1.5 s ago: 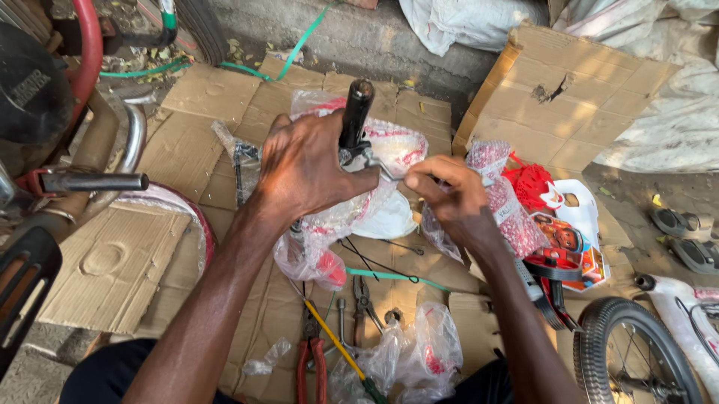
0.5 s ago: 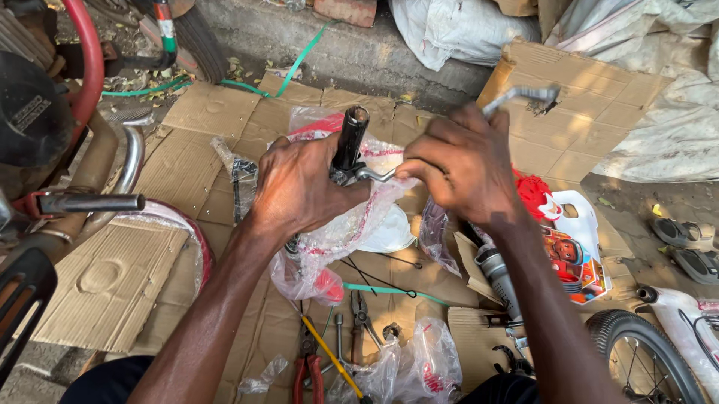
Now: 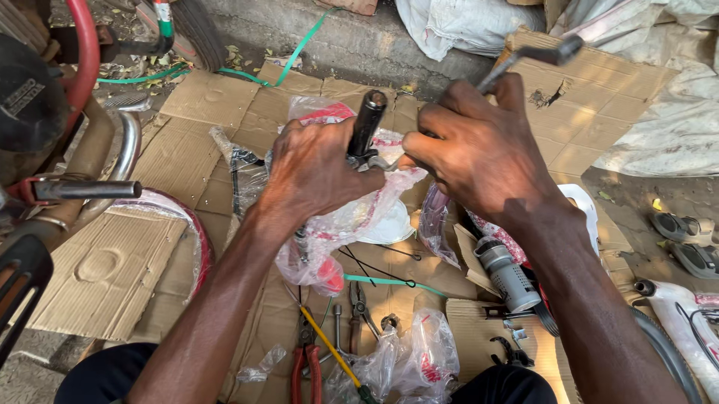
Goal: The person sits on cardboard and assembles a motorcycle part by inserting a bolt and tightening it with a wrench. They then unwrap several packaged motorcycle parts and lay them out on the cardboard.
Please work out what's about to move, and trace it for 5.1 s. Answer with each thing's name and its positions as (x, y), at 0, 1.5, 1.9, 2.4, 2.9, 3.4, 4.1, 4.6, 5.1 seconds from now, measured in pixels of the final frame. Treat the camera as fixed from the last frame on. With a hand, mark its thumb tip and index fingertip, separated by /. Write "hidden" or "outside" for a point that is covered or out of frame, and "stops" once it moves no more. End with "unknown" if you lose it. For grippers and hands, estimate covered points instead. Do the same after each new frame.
plastic-wrapped bicycle seat with red backrest and black post: (354, 202) (357, 200) (349, 196) (351, 198) (350, 198) (344, 207) (351, 198) (340, 198) (333, 192)
silver offset ring wrench: (477, 92) (460, 83) (445, 118) (451, 124) (381, 172) (459, 91) (457, 88) (380, 180) (385, 293)
left hand: (372, 178)/(350, 159) (381, 173)/(366, 143) (374, 178)/(358, 154) (387, 174)/(365, 143) (372, 180)/(352, 151) (370, 181)/(341, 158) (370, 177)/(349, 142) (364, 181)/(334, 157) (356, 140)/(304, 168)
right hand: (427, 170)/(434, 161) (420, 161)/(425, 152) (409, 162)/(414, 155) (425, 161)/(423, 156) (403, 166)/(400, 168) (420, 161)/(424, 153) (419, 170)/(423, 159) (393, 188)/(397, 187) (396, 288)/(401, 286)

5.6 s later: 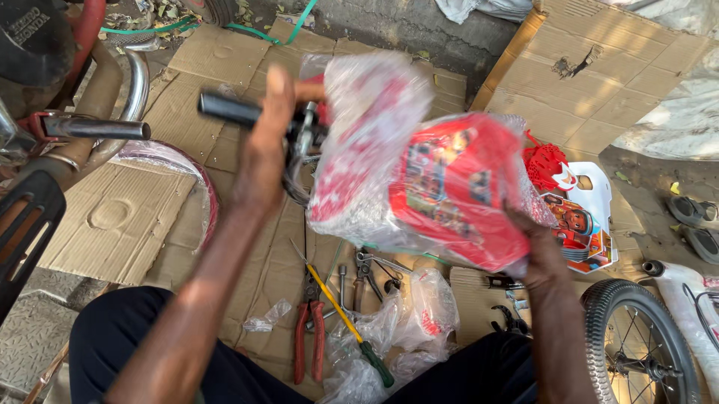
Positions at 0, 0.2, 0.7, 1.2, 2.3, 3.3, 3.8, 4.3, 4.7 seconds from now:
plastic-wrapped bicycle seat with red backrest and black post: (376, 151) (384, 184) (345, 180) (337, 182) (336, 179) (343, 179) (416, 98) (383, 138) (374, 140)
silver offset ring wrench: (390, 264) (390, 264) (390, 264) (390, 264) (390, 264) (390, 264) (390, 264) (390, 264) (374, 254)
left hand: (271, 97)/(321, 110) (315, 246)/(330, 261) (305, 185)/(281, 171) (321, 164)/(317, 153) (322, 146)/(308, 147) (310, 143)/(325, 150) (366, 32)/(358, 50) (377, 111)/(366, 64) (376, 117)/(372, 69)
right hand: (507, 204)/(496, 200) (557, 130)/(553, 107) (396, 59)/(400, 33) (391, 56)/(405, 42) (362, 172)/(369, 172) (377, 183)/(384, 174) (394, 135)/(381, 140) (377, 205)/(371, 200) (376, 264)/(375, 254)

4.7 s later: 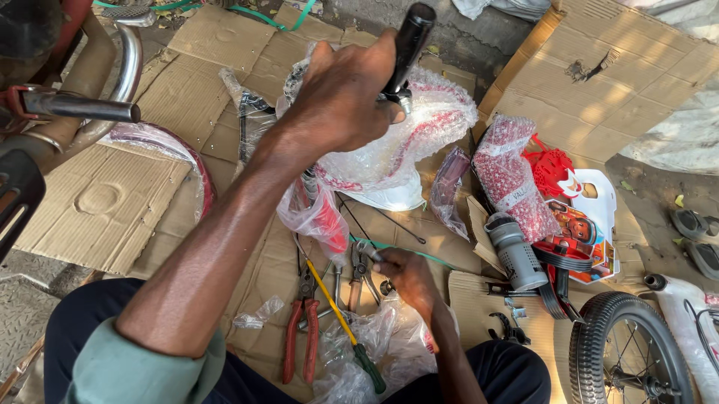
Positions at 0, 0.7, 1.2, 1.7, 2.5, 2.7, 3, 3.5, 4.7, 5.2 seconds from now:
plastic-wrapped bicycle seat with red backrest and black post: (388, 140) (369, 153) (379, 142) (368, 142) (359, 141) (352, 143) (344, 144) (356, 139) (364, 148) (352, 132)
silver offset ring wrench: (377, 257) (511, 79) (465, 64) (418, 144) (417, 131) (387, 145) (437, 79) (414, 121) (402, 149) (428, 40)
left hand: (392, 117)/(391, 67) (392, 129)/(377, 84) (387, 119)/(363, 100) (393, 123)/(368, 91) (372, 111)/(345, 93) (365, 114)/(340, 84) (367, 115)/(346, 84) (379, 112)/(354, 90) (381, 128)/(362, 91) (375, 104)/(352, 75)
right hand: (379, 267)/(378, 257) (449, 120)/(443, 121) (479, 75)/(520, 41) (435, 161)/(432, 166) (423, 141)/(437, 156) (396, 155)/(393, 178) (447, 92)/(485, 67) (422, 126)/(438, 120) (408, 174)/(403, 188) (461, 48)/(497, 17)

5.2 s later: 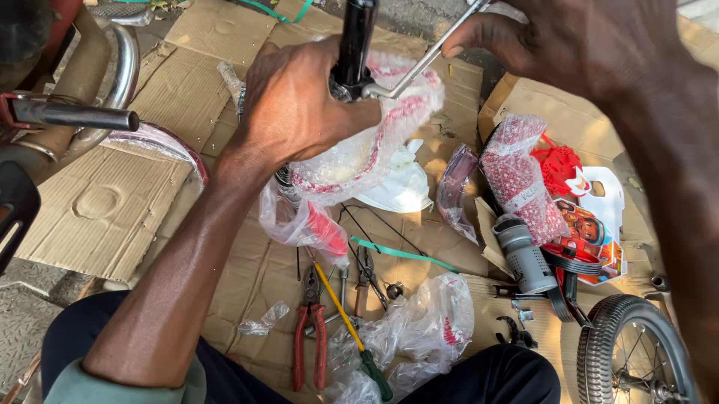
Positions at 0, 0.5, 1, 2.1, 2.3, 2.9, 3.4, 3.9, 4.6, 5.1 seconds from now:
plastic-wrapped bicycle seat with red backrest and black post: (354, 140) (346, 167) (362, 154) (362, 154) (367, 169) (355, 154) (359, 149) (370, 147) (379, 163) (381, 158)
silver offset ring wrench: (438, 47) (388, 163) (451, 63) (411, 129) (405, 160) (439, 95) (398, 164) (455, 44) (422, 156) (478, 62)
left hand: (378, 111)/(353, 79) (365, 137)/(341, 104) (383, 122)/(358, 98) (379, 130)/(355, 92) (387, 142)/(365, 102) (369, 126)/(342, 97) (364, 128)/(341, 85) (385, 117)/(363, 79) (401, 138)/(378, 100) (403, 127)/(381, 92)
right hand: (470, 51)/(509, 18) (396, 176)/(393, 195) (488, 75)/(541, 47) (422, 125)/(439, 133) (412, 183)/(404, 191) (435, 107)/(473, 88) (420, 190)/(411, 176) (485, 31)/(513, 11) (436, 172)/(444, 179) (496, 51)/(536, 28)

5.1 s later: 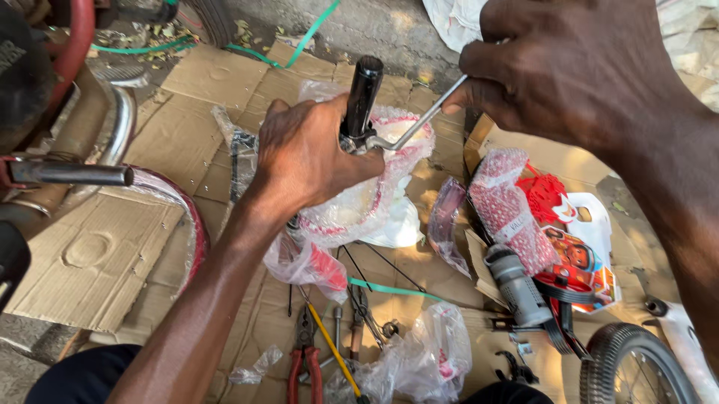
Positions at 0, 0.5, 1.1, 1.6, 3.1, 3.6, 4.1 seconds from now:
plastic-wrapped bicycle seat with red backrest and black post: (359, 191) (341, 185) (348, 191) (354, 197) (367, 190) (369, 190) (374, 181)
silver offset ring wrench: (440, 103) (386, 165) (431, 96) (394, 181) (450, 97) (409, 179) (471, 100)
left hand: (378, 162)/(357, 130) (361, 163)/(338, 133) (371, 163)/(347, 126) (378, 171)/(358, 131) (383, 162)/(358, 133) (384, 168)/(360, 131) (384, 156)/(359, 133)
right hand: (457, 94)/(490, 74) (401, 150)/(416, 155) (460, 116)/(494, 92) (399, 197)/(400, 213) (487, 112)/(517, 90) (415, 194)/(421, 203) (462, 120)/(501, 103)

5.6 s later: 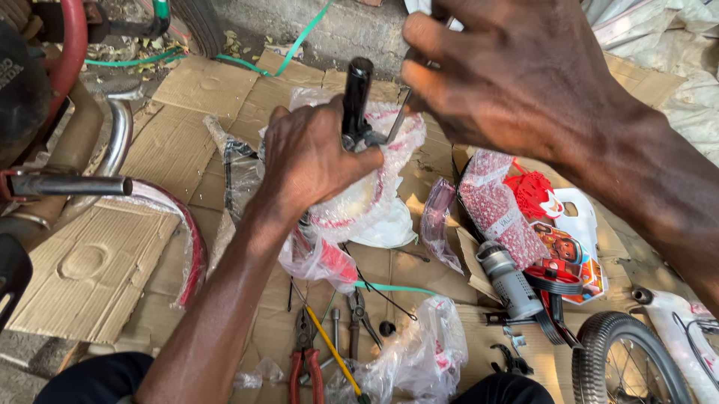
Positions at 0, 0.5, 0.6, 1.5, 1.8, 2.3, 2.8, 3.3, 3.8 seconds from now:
plastic-wrapped bicycle seat with red backrest and black post: (354, 185) (356, 183) (363, 184) (356, 183) (412, 193) (536, 207) (548, 160) (533, 172) (533, 172)
silver offset ring wrench: (407, 103) (431, 90) (440, 127) (383, 287) (381, 288) (377, 290) stops
white knotted bag: (386, 224) (386, 224) (386, 224) (386, 224) (386, 224) (386, 224) (386, 224) (386, 224) (333, 195)
left hand: (376, 152)/(351, 123) (372, 152)/(346, 126) (383, 159)/(354, 133) (364, 163)/(323, 163) (416, 256)/(430, 238) (419, 294)/(455, 272) (302, 277)/(299, 251) (297, 268)/(280, 246) (285, 251)/(271, 245)
right hand: (419, 93)/(423, 72) (436, 102)/(482, 81) (436, 126)/(466, 119) (385, 295)/(393, 282) (480, 258)/(433, 231) (586, 246)/(567, 242) (568, 178)/(572, 172) (477, 214)/(479, 208) (345, 182)/(358, 177)

